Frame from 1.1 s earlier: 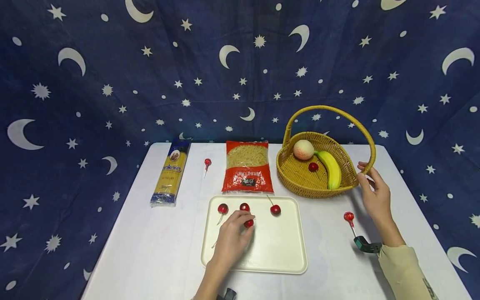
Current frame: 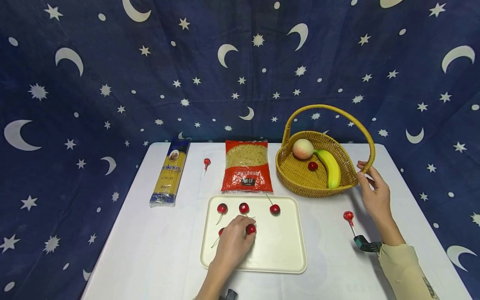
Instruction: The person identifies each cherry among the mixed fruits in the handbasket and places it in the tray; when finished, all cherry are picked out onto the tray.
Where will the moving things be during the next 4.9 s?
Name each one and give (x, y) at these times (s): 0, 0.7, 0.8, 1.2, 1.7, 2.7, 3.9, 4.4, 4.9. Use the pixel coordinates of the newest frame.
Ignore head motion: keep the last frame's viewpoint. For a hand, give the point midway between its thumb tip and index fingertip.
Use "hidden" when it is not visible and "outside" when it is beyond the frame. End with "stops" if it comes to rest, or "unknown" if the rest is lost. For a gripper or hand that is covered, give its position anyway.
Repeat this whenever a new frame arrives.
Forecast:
left hand: (255, 229) (258, 223) (261, 220) (272, 207) (286, 191) (314, 172) (325, 163) (317, 173) (318, 173)

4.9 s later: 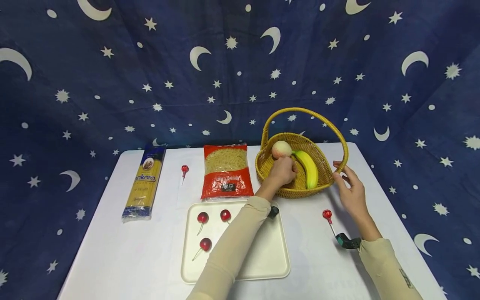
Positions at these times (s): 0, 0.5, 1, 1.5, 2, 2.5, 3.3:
dark red cherry: (294, 163) (294, 164) (290, 164) (286, 166) (275, 175) (256, 188) (255, 215)
left hand: (297, 174) (300, 167) (299, 165) (296, 167) (285, 177) (266, 190) (261, 215)

